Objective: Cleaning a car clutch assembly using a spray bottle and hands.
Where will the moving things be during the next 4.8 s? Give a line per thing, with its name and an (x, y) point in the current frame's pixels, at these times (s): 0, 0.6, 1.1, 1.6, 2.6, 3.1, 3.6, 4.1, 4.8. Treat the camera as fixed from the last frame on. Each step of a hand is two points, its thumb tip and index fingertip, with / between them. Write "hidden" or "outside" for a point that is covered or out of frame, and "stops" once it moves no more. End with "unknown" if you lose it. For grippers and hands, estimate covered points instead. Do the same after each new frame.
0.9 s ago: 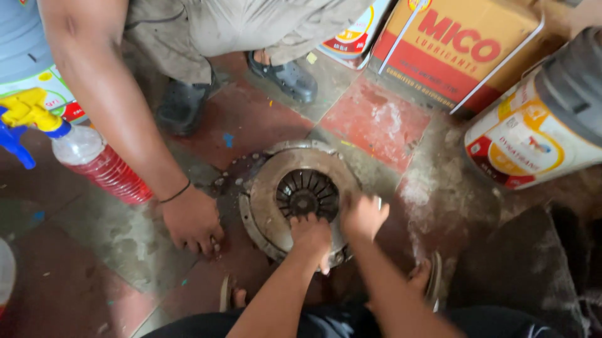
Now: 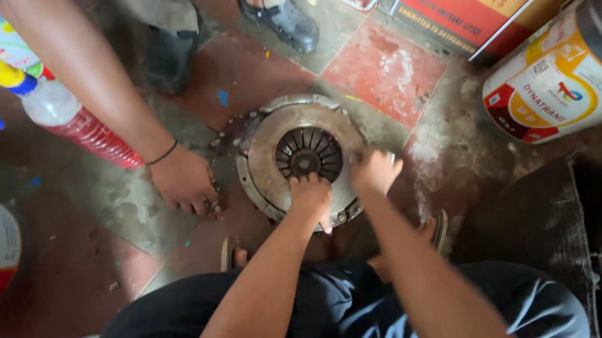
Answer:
small grey scrubbing pad: (357, 160) (355, 177) (353, 147) (348, 170) (341, 159) (338, 154) (346, 149) (349, 172) (355, 184)
right hand: (356, 159)/(359, 157) (355, 176)/(356, 177) (354, 152)/(358, 155) (351, 181)/(353, 186) (354, 158)/(347, 157) (349, 150)/(346, 150) (349, 149)/(347, 145) (350, 172)/(351, 168) (358, 183)/(354, 182)

